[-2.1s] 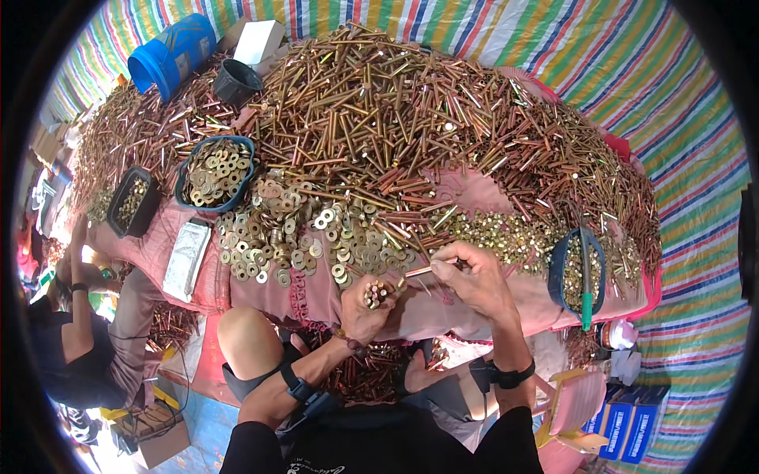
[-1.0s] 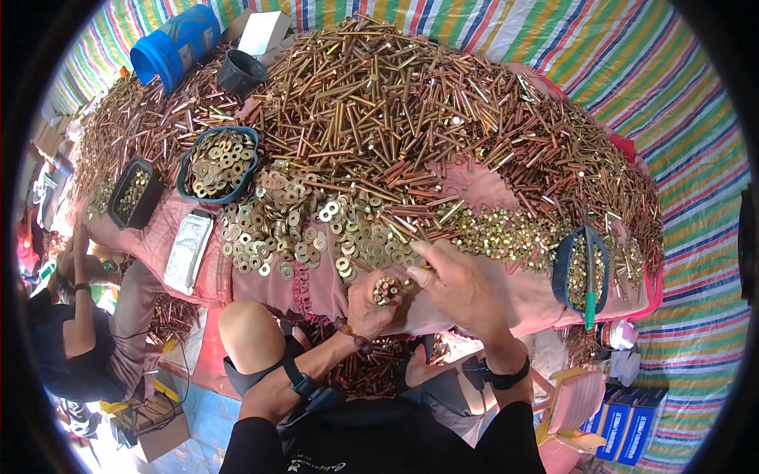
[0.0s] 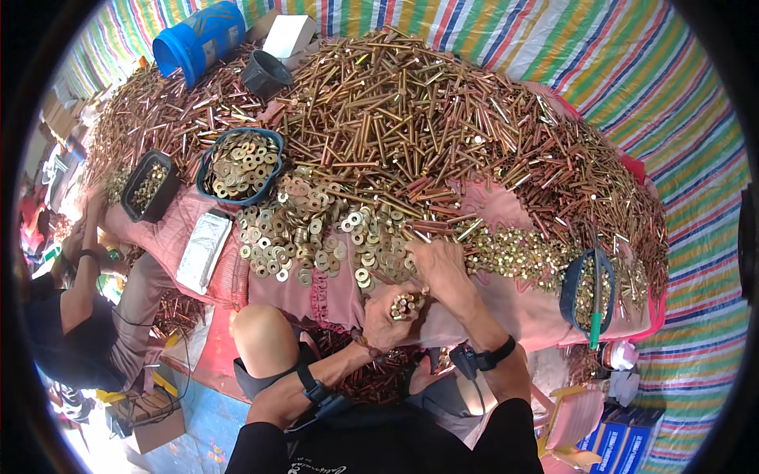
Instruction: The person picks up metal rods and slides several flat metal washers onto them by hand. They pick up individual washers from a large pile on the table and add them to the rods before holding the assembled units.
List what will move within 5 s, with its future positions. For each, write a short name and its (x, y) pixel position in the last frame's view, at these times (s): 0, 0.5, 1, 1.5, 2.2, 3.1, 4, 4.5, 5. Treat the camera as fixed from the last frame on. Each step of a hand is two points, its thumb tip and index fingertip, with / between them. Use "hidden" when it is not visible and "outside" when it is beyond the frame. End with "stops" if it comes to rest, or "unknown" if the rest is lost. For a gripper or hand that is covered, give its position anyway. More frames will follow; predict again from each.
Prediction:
bundle of metal bolts: (404, 307) (403, 310) (401, 307) (399, 305) (398, 306) (397, 306) (395, 306) (356, 283) (381, 296)
left hand: (412, 309)/(414, 290) (417, 312)/(417, 295) (411, 311)/(415, 294) (414, 307)/(414, 296) (412, 306)/(413, 295) (410, 310)/(410, 298) (411, 306)/(409, 299) (383, 277)/(375, 278) (405, 295)/(397, 285)
right hand: (417, 259)/(410, 246) (426, 256)/(425, 251) (436, 295)/(431, 285) (434, 299)/(432, 296) (430, 305)/(432, 301) (424, 301)/(432, 290) (426, 290)/(425, 279) (401, 294)/(406, 284) (449, 293)/(452, 286)

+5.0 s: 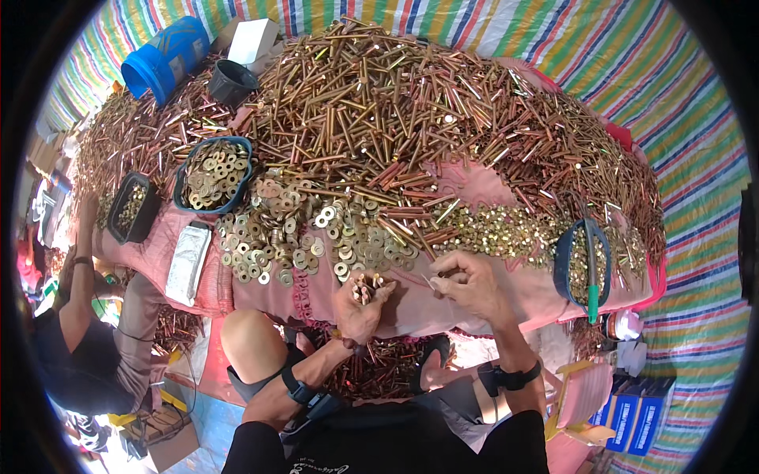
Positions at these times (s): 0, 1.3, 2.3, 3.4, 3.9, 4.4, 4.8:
bundle of metal bolts: (365, 289) (384, 301) stops
copper-colored sleeve rod: hidden (439, 312) hidden (402, 284) stops
flat metal washer: (436, 282) (402, 280) hidden hidden hidden hidden hidden
small brass nut: hidden hidden hidden hidden hidden (422, 269) (406, 280)
left hand: (390, 285)/(381, 276) (394, 304)/(393, 298) (399, 297)/(395, 291) (399, 295)/(397, 272) (397, 294)/(399, 272) (399, 295)/(403, 273) (398, 299)/(403, 278)
right hand: (434, 279)/(437, 272) (409, 274)/(409, 282) (397, 272)/(404, 257) (450, 272)/(442, 253) (451, 269)/(448, 257) (425, 279)/(425, 263) (412, 288)/(409, 271)

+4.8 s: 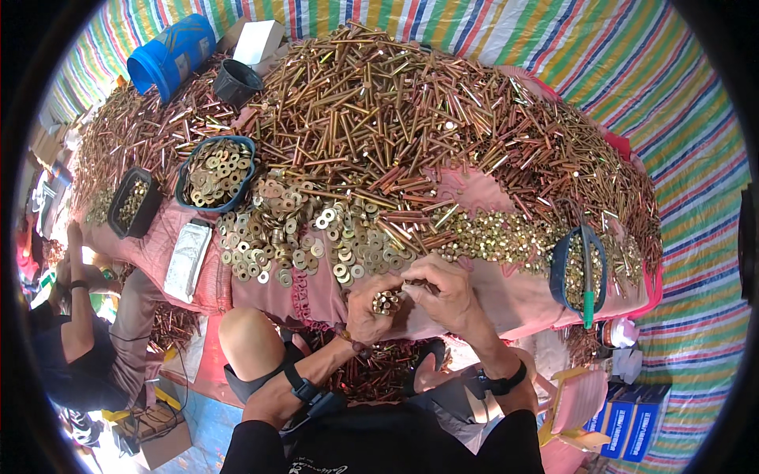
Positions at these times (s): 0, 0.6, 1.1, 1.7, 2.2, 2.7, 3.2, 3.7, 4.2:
bundle of metal bolts: (384, 302) (381, 301) (379, 300) (382, 301) (369, 293) (370, 292) (377, 300) (371, 294) (375, 292)
copper-colored sleeve rod: (401, 290) (402, 289) (410, 289) (413, 293) (419, 322) hidden hidden hidden hidden
brass-colored sleeve rod: hidden hidden hidden hidden (425, 251) (431, 245) (412, 284) hidden hidden
small brass nut: (404, 282) (408, 285) (424, 287) (431, 290) hidden hidden hidden hidden hidden
left hand: (396, 302)/(400, 281) (396, 301)/(400, 284) (393, 306)/(398, 290) (399, 301)/(400, 291) (391, 289)/(386, 275) (388, 290)/(383, 278) (394, 295)/(394, 280) (390, 287)/(383, 277) (395, 289)/(389, 280)
right hand: (409, 290)/(407, 274) (403, 300)/(409, 279) (400, 297)/(410, 284) (402, 300)/(409, 282) (417, 298)/(415, 296) (440, 260)/(449, 255) (408, 285)/(411, 280) (409, 263)/(410, 254) (421, 266)/(417, 276)

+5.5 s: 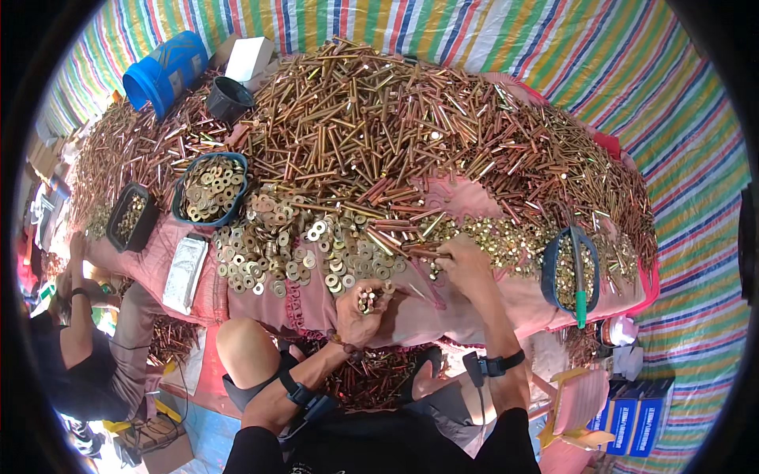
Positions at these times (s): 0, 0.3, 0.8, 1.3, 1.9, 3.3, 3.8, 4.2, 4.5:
copper-colored sleeve rod: (427, 254) (427, 271) (404, 279) (388, 292) (386, 291) (389, 294) (390, 294) (397, 295) (396, 296)
right hand: (441, 260)/(443, 250) (446, 263)/(446, 260) (416, 269)/(419, 259) (400, 289)/(397, 273) (431, 281)/(433, 275) (397, 292)/(394, 283) (391, 297)/(398, 284) stops

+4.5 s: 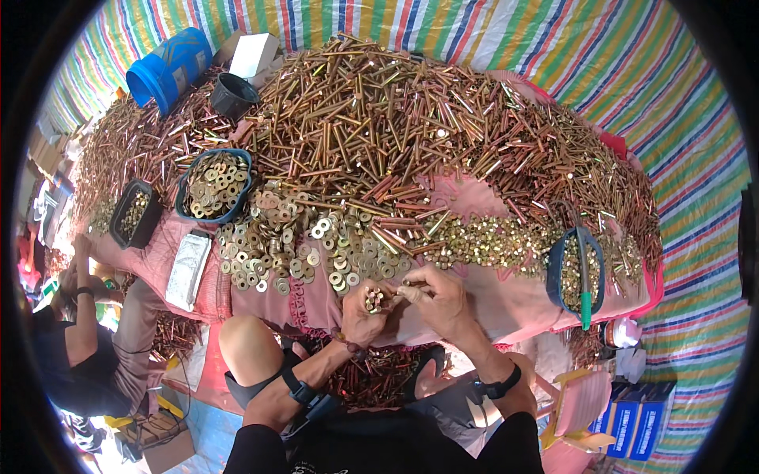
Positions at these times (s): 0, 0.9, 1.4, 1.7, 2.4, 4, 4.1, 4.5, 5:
copper-colored sleeve rod: hidden hidden hidden (419, 250) (430, 247) (391, 297) stops
right hand: (399, 292)/(408, 282) (414, 272)/(415, 262) (401, 287)/(401, 295) (433, 259)/(431, 245) (436, 257)/(438, 250) (438, 265)/(436, 257) (440, 263)/(439, 256) (431, 263)/(430, 254) (420, 277)/(421, 265)

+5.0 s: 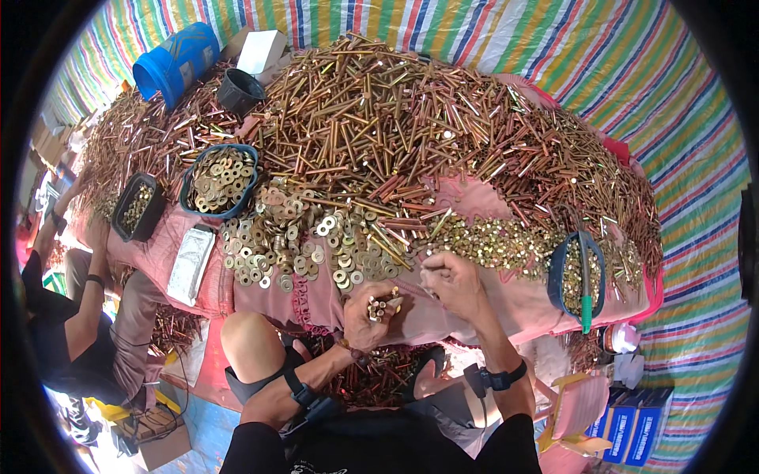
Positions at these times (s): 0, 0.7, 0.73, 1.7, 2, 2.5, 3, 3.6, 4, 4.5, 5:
copper-colored sleeve rod: hidden hidden hidden hidden hidden hidden hidden hidden hidden (413, 268) (414, 293)
small brass nut: (423, 267) (403, 291) (403, 291) (419, 297) hidden hidden hidden hidden hidden hidden hidden
right hand: (425, 277)/(426, 265) (412, 295)/(407, 280) (412, 295)/(406, 281) (399, 310)/(408, 290) (397, 312)/(403, 294) (395, 321)/(403, 295) (397, 313)/(407, 298) (415, 294)/(422, 287) (410, 274)/(417, 264) (432, 259)/(433, 258) (400, 285)/(399, 282)

